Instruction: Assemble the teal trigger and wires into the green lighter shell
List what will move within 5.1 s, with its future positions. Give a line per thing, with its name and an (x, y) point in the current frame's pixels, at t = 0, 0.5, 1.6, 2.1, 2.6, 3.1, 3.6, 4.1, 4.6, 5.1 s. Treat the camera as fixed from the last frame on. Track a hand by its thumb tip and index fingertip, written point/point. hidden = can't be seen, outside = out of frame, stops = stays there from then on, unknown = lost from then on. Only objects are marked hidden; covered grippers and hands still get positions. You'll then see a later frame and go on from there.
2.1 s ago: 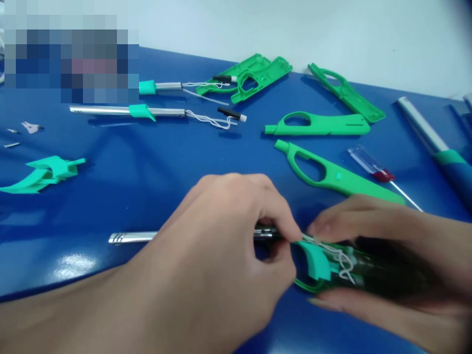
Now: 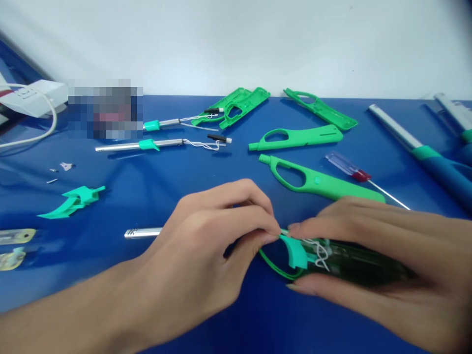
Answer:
open green lighter shell with metal barrel and wires: (316, 257) (317, 269) (323, 266) (324, 269) (324, 269) (329, 268) (329, 266) (328, 271) (340, 277) (333, 254)
teal plastic trigger: (296, 253) (294, 250) (303, 265) (308, 266) (311, 269) (307, 268) (313, 269) (316, 272) (326, 282) (317, 261)
left hand: (263, 217)/(279, 242) (268, 225)/(284, 249) (274, 240)/(289, 246) (303, 240)/(281, 255) (265, 228)/(272, 250) (270, 229)/(268, 257) (270, 237)/(271, 270) (287, 237)/(279, 274) (274, 236)/(268, 277) (298, 229)/(270, 255)
right hand: (288, 274)/(291, 242) (296, 282)/(291, 272) (301, 307)/(292, 260) (316, 288)/(305, 239) (295, 275)/(292, 239) (381, 291)/(323, 263) (363, 278)/(321, 254) (303, 277)/(300, 246) (297, 273)/(295, 240) (296, 282)/(295, 245)

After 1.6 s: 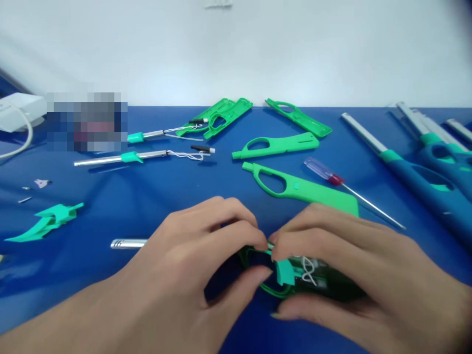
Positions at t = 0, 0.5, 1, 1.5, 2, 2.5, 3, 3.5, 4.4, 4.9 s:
open green lighter shell with metal barrel and wires: (302, 271) (304, 274) (305, 273) (308, 273) (307, 271) (308, 275) (319, 281) (311, 259) (310, 263) (307, 262)
teal plastic trigger: (285, 271) (287, 273) (291, 276) (288, 275) (292, 275) (295, 278) (304, 288) (294, 267) (291, 269) (292, 271)
left hand: (256, 249)/(269, 254) (281, 248)/(263, 263) (246, 238)/(256, 259) (251, 238)/(253, 266) (250, 247)/(254, 280) (266, 246)/(262, 283) (254, 246)/(251, 287) (275, 238)/(252, 265) (256, 233)/(257, 263) (266, 229)/(245, 263)
right hand: (285, 315)/(276, 267) (300, 293)/(288, 245) (281, 282)/(277, 245) (350, 293)/(304, 268) (336, 281)/(302, 259) (287, 283)/(285, 252) (281, 280)/(279, 246) (279, 289)/(278, 252) (313, 305)/(315, 294) (330, 277)/(334, 293)

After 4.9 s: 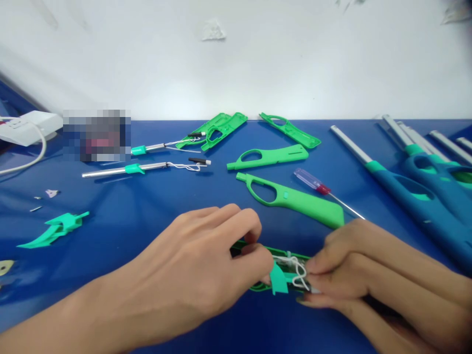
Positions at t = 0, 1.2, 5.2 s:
open green lighter shell with metal barrel and wires: (294, 269) (282, 267) (282, 244)
teal plastic trigger: (277, 277) (264, 272) (271, 248)
left hand: (254, 237)/(237, 270) (257, 259)/(238, 264) (214, 225)/(222, 237)
right hand: (315, 284)/(320, 299) (298, 281)/(297, 294) (272, 281)/(274, 251)

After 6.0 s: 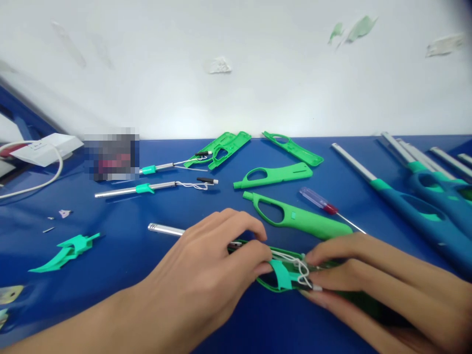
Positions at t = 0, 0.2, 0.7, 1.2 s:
teal plastic trigger: (282, 274) (281, 271) (280, 271) (279, 262)
left hand: (263, 256)/(266, 264) (260, 251)/(267, 263) (257, 247)/(266, 262) (262, 242)/(269, 249)
right hand: (319, 287)/(311, 288) (297, 299)/(294, 281) (309, 284)/(308, 292) (314, 284)/(284, 273)

